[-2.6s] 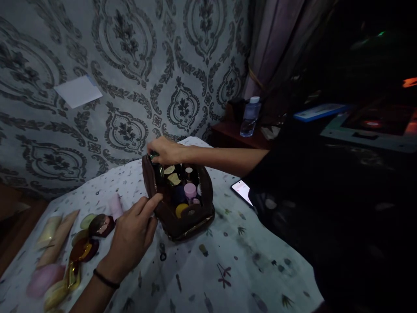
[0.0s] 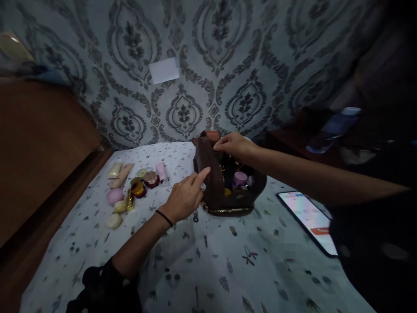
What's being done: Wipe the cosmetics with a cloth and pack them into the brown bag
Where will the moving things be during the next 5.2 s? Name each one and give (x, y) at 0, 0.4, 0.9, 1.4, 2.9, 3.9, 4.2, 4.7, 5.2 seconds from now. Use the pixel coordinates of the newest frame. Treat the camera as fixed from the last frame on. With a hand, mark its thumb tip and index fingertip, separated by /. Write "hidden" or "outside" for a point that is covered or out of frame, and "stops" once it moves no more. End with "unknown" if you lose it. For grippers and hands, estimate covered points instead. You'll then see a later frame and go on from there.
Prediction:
pink tube with silver cap: (162, 172) (162, 172) (163, 173) (160, 213) (164, 216) (159, 215) (166, 217) (159, 216) (161, 217)
small white cloth: (203, 188) (166, 208) (150, 211) (129, 214) hidden (134, 224) (136, 224) (139, 223) (140, 220)
left hand: (196, 189)/(209, 172) (165, 209)/(170, 201) (150, 210)/(161, 205) (126, 205)/(135, 199) (145, 219)/(155, 216) (133, 218)/(141, 217) (153, 219)/(164, 216) (138, 220)/(146, 215) (143, 222)/(153, 217)

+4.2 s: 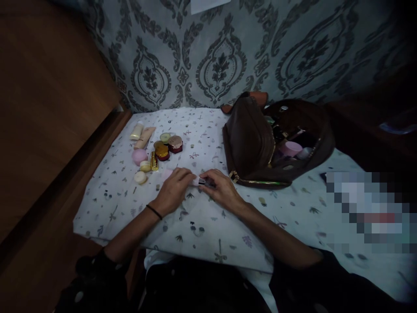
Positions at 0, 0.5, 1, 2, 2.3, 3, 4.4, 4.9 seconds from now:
small white cloth: (166, 182) (170, 182) (171, 179) (172, 174) (172, 169) hidden hidden (167, 178)
left hand: (184, 180)/(194, 178) (168, 178)/(176, 176) (173, 181)/(183, 178) (169, 174)/(178, 169) (167, 168)/(176, 164) (172, 169)/(180, 166) (175, 181)/(186, 178) (166, 175)/(173, 173)

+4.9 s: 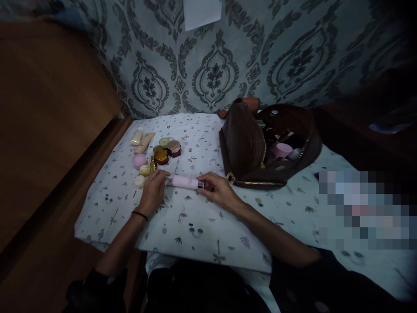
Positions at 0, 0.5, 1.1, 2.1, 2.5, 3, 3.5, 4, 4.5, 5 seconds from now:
left hand: (165, 178)/(172, 176) (187, 183)/(198, 181) (161, 179)/(170, 175) (183, 184)/(195, 179) (170, 176)/(178, 172) (167, 172)/(174, 167) (182, 182)/(190, 172) (170, 175)/(180, 167) (171, 189)/(183, 177) (173, 183)/(184, 174)
right hand: (199, 189)/(195, 181) (199, 188)/(195, 182) (198, 184)/(195, 178) (197, 180)/(195, 183) (198, 181)/(193, 180) (200, 176)/(195, 176) (197, 184)/(196, 176) (197, 187)/(196, 178) (195, 187)/(195, 179) (200, 181)/(201, 187)

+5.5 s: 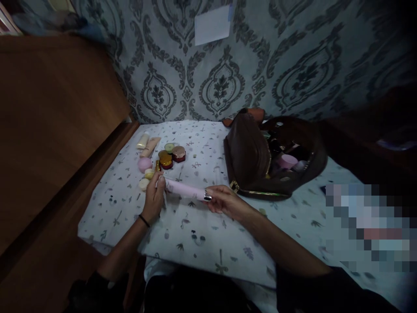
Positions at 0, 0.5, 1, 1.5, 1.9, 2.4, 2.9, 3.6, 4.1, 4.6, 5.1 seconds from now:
pink tube with silver cap: (186, 190) (185, 193) (192, 185) (218, 185) (214, 192) (217, 185) (218, 182) (215, 191) (293, 188) outside hidden
small white cloth: (164, 189) (167, 198) (189, 209) (191, 196) (183, 213) (184, 203) (197, 199) (176, 196) (202, 182) (268, 159) (254, 157)
left hand: (162, 175)/(166, 178) (165, 164)/(165, 174) (181, 172)/(184, 175) (196, 190)/(196, 188) (188, 179)/(190, 200) (190, 184)/(197, 186) (200, 199)/(193, 176) (188, 184)/(188, 189) (217, 173)/(215, 182) (271, 135)/(277, 131) (260, 136)/(271, 132)
right hand: (206, 190)/(204, 198) (201, 210)/(192, 202) (196, 205)/(192, 196) (199, 196)/(200, 190) (201, 202)/(199, 189) (204, 193)/(202, 183) (208, 188)/(208, 188) (205, 202)/(203, 188) (273, 197)/(251, 183) outside/(391, 133) unknown

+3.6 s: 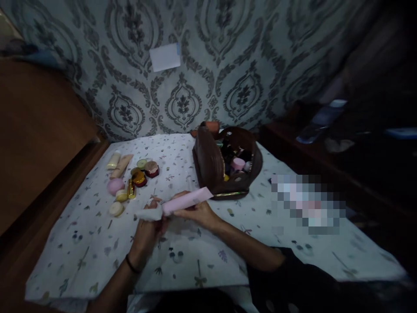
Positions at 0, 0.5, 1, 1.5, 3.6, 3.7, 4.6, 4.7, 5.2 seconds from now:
pink tube with silver cap: (184, 202) (234, 189) (315, 129) hidden hidden hidden hidden hidden hidden
small white cloth: (149, 214) (169, 196) (221, 165) (212, 164) stops
left hand: (159, 199)/(161, 203) (182, 185)/(182, 193) (219, 146)/(224, 142) (214, 146)/(222, 142) (216, 146)/(224, 143) (215, 146)/(224, 143) (210, 148)/(221, 143) stops
right hand: (174, 214)/(173, 200) (220, 200)/(207, 190) (300, 134)/(285, 139) unknown

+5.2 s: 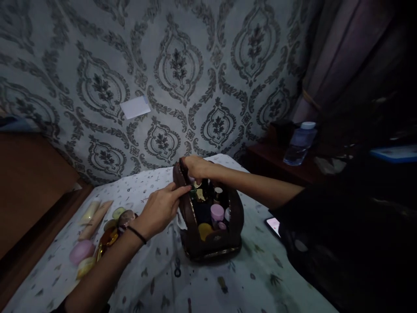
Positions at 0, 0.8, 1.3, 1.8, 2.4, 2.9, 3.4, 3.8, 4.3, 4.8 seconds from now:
pale yellow tube with white cap: (90, 213) (90, 213) (90, 213) (90, 213) (90, 212) (93, 207) (87, 209) (126, 287) (127, 287) (131, 290)
small white cloth: (181, 221) (159, 268) (123, 298) (81, 249) (86, 243) (85, 232) (81, 234) (85, 255) (93, 303) (109, 297)
brown cosmetics bag: (209, 213) (202, 209) stops
left hand: (175, 197)/(191, 187) (153, 232)/(166, 215) (126, 268)/(134, 259) (78, 228)/(79, 227) (96, 228)/(91, 227) (94, 212)/(82, 214) (86, 214)/(77, 218) (99, 299)/(110, 276) outside/(93, 294) (102, 305)/(117, 283)
right hand: (195, 179)/(188, 175) (189, 167)/(189, 174) unknown

